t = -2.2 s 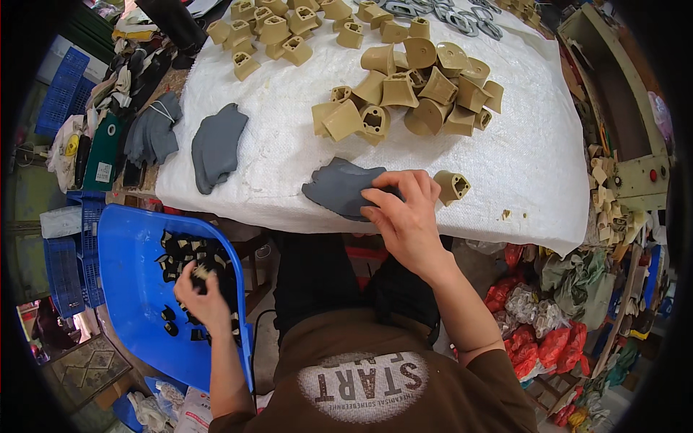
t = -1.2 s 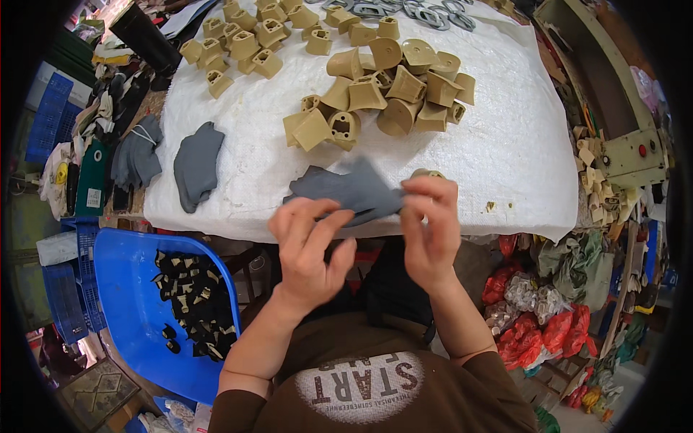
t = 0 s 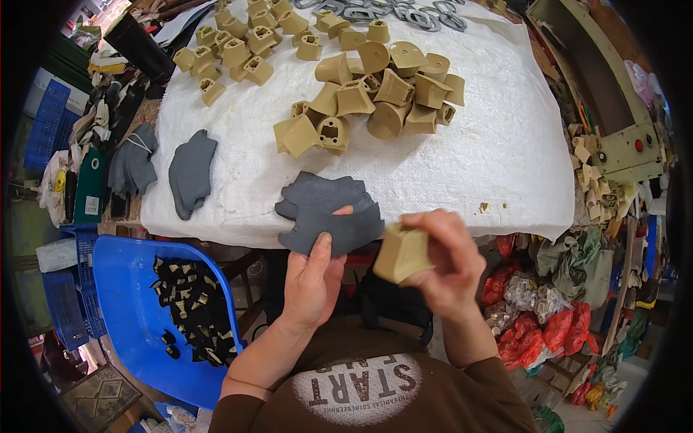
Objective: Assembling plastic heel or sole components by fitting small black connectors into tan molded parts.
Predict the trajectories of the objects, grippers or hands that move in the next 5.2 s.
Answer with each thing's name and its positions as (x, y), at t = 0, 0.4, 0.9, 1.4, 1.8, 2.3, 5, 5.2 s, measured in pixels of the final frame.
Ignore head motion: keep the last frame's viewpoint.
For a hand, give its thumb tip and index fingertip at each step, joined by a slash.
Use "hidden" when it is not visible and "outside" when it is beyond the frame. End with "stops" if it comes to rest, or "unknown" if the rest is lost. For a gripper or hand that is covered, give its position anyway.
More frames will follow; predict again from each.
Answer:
tan plastic heel: (402, 253) (368, 266) (366, 253) (363, 246) (372, 246) (365, 269) (348, 252) (367, 271)
dark gray cover piece: (330, 231) (327, 241) (331, 246) (344, 242) (350, 256) (346, 264) (357, 246) (379, 271)
left hand: (323, 235)/(337, 206) (338, 249)/(363, 216) (331, 256)/(350, 221) (332, 257)/(345, 230) (346, 264)/(346, 224) (363, 272)/(380, 253) (343, 253)/(346, 225) (359, 266)/(373, 230)
right hand: (390, 272)/(413, 217) (364, 292)/(386, 245) (359, 275)/(376, 233) (362, 266)/(369, 236) (367, 267)/(375, 233) (361, 294)/(363, 260) (375, 280)/(371, 252) (385, 276)/(374, 243)

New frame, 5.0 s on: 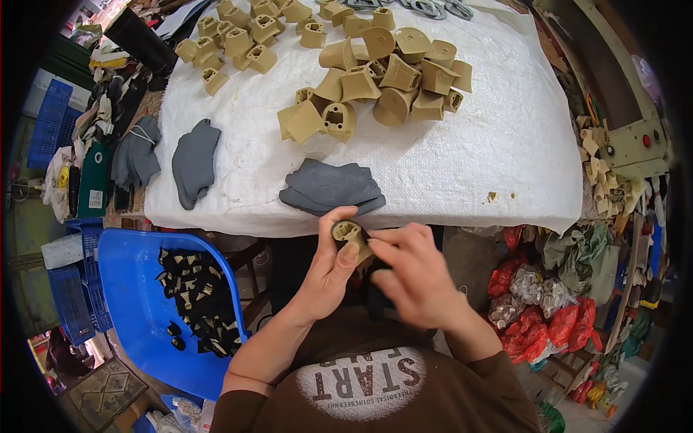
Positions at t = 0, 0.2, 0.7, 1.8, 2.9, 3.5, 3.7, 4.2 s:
tan plastic heel: (352, 240) (371, 259) (377, 262) (384, 261) (381, 272) (378, 245) (352, 233) (377, 247)
dark gray cover piece: (362, 234) (384, 259) (390, 266) (400, 260) (370, 262) (363, 232) stops
left hand: (347, 241)/(351, 213) (363, 255)/(378, 218) (370, 253)/(380, 220) (355, 263)/(371, 210) (384, 281)/(393, 237) (368, 246)/(363, 207) (375, 245)/(339, 192) (376, 258)/(379, 211)
right hand: (381, 269)/(376, 241) (391, 266)/(379, 231) (375, 245)/(367, 224) (372, 285)/(368, 235) (374, 245)/(366, 251) (386, 243)/(370, 212) (365, 256)/(371, 207) (387, 256)/(375, 211)

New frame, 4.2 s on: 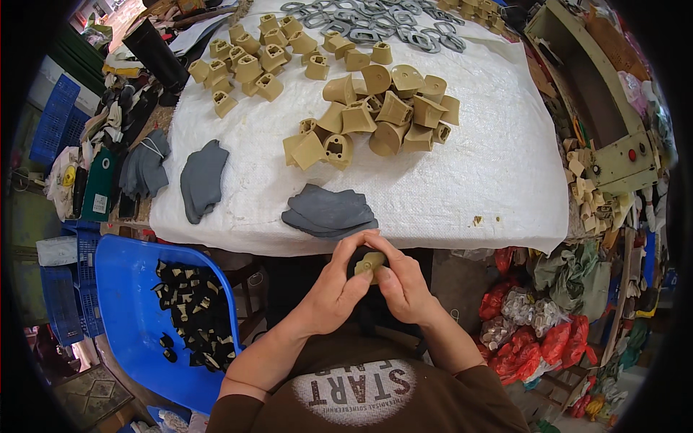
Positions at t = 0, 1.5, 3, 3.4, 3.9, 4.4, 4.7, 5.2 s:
tan plastic heel: (369, 265) (346, 272) hidden hidden hidden hidden hidden hidden
dark gray cover piece: (361, 254) (346, 257) hidden hidden hidden hidden hidden hidden
tan plastic heel: (338, 150) (338, 150) (338, 150) (337, 147) (412, 176) (420, 185) (437, 202) (414, 251)
dark gray cover piece: (328, 208) (328, 208) (330, 217) (312, 205) (321, 212) (358, 209) (351, 209) (343, 236)
left hand: (368, 275)/(371, 233) (335, 261)/(348, 248) (345, 232)/(351, 230) (291, 212)/(313, 190) (305, 217)/(334, 207) (364, 214)/(382, 190) (362, 210)/(378, 191) (331, 238)/(350, 210)
right hand: (378, 273)/(368, 233) (354, 275)/(340, 245) (365, 233)/(368, 219) (345, 167)/(341, 147) (423, 192)/(425, 181) (423, 195)/(427, 186) (446, 201)/(446, 192) (405, 263)/(427, 225)

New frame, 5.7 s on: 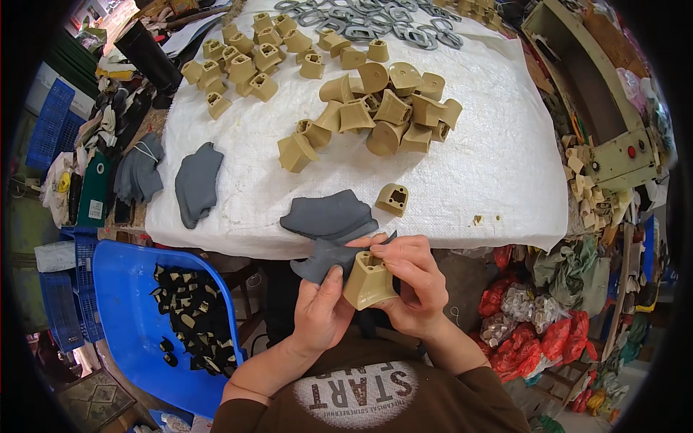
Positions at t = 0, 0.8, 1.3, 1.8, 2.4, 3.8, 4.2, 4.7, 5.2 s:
tan plastic heel: (368, 280) (374, 266) (380, 265) (377, 278) (381, 280) (352, 260) (363, 277) (375, 277) (366, 278)
dark gray cover piece: (328, 260) (347, 265) (356, 272) (358, 269) (361, 273) (341, 270) (380, 277) (376, 262) (362, 294)
left hand: (337, 266)/(364, 236) (339, 274)/(355, 243) (342, 271)/(357, 243) (369, 282)/(388, 282) (383, 299)/(367, 289) (367, 271)/(351, 252) (352, 272)/(356, 241) (370, 271)/(366, 228) (358, 251)/(381, 235)
right hand: (362, 301)/(385, 263) (372, 285)/(385, 253) (373, 282)/(384, 253) (367, 303)/(375, 267) (371, 299)/(376, 265) (370, 285)/(368, 260) (388, 279)/(389, 244) (377, 278)/(374, 233) (381, 285)/(378, 277)

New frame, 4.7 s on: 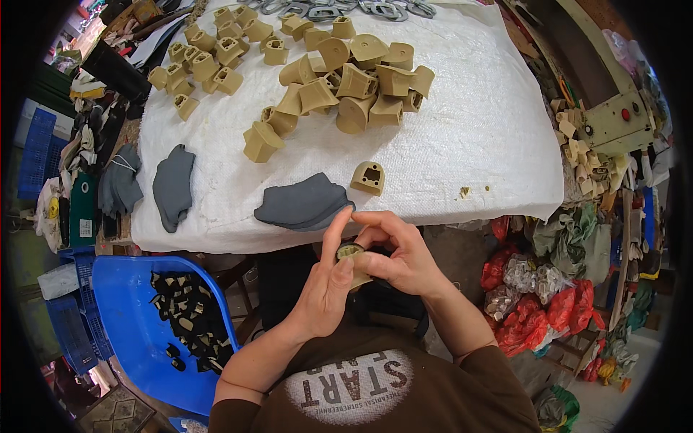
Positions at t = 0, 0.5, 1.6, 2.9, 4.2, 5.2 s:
tan plastic heel: (353, 264) (344, 265) (347, 272) (319, 242) hidden (369, 279)
dark gray cover piece: (355, 247) (344, 282) (356, 264) (319, 241) (344, 248) (365, 263)
left hand: (346, 258)/(342, 212) (334, 237)/(361, 218) (333, 264)/(351, 237) (346, 253)/(302, 206) (349, 255)/(332, 213) (365, 277)/(374, 255)
right hand: (359, 263)/(352, 217) (362, 271)/(356, 263) (350, 279)/(330, 249) (353, 279)/(360, 226) (347, 259)/(368, 230) (380, 261)/(346, 265)

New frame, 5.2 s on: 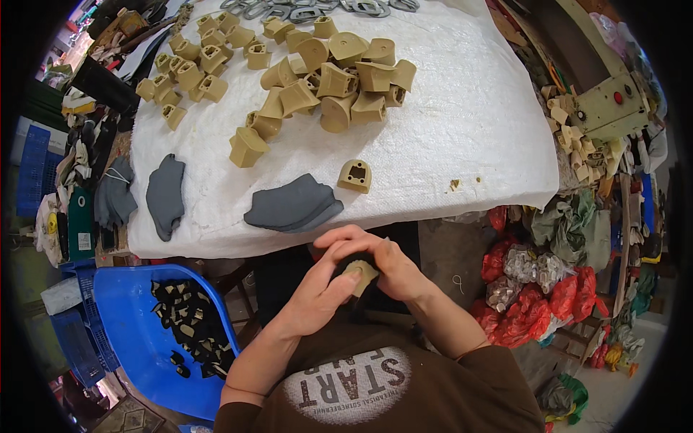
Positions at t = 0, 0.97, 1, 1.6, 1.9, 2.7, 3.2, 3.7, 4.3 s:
tan plastic heel: (361, 276) (248, 268) (236, 271) hidden hidden hidden hidden hidden hidden
dark gray cover piece: (355, 261) (245, 252) (229, 259) hidden hidden hidden hidden hidden hidden
tan plastic heel: (354, 175) (354, 175) (354, 175) (354, 175) (354, 175) (362, 159) (334, 263) (325, 267) (329, 248)
dark gray cover piece: (290, 202) (290, 202) (290, 202) (275, 206) (276, 194) (300, 222) (298, 236) (291, 248) (308, 246)
left hand: (357, 275)/(366, 252) (236, 261)/(249, 248) (222, 269)/(226, 256) (226, 267)/(219, 255) (290, 236)/(292, 224) (274, 221)/(306, 200) (288, 243)/(312, 214) (294, 259)/(324, 223) (299, 258)/(317, 227)
right hand: (369, 258)/(336, 263) (332, 242)/(326, 219) (329, 237)/(323, 216) (296, 204)/(296, 199) (295, 189)/(297, 182) (361, 180)/(367, 143) (340, 288)/(349, 229) (333, 289)/(342, 246) (339, 268)/(337, 234)

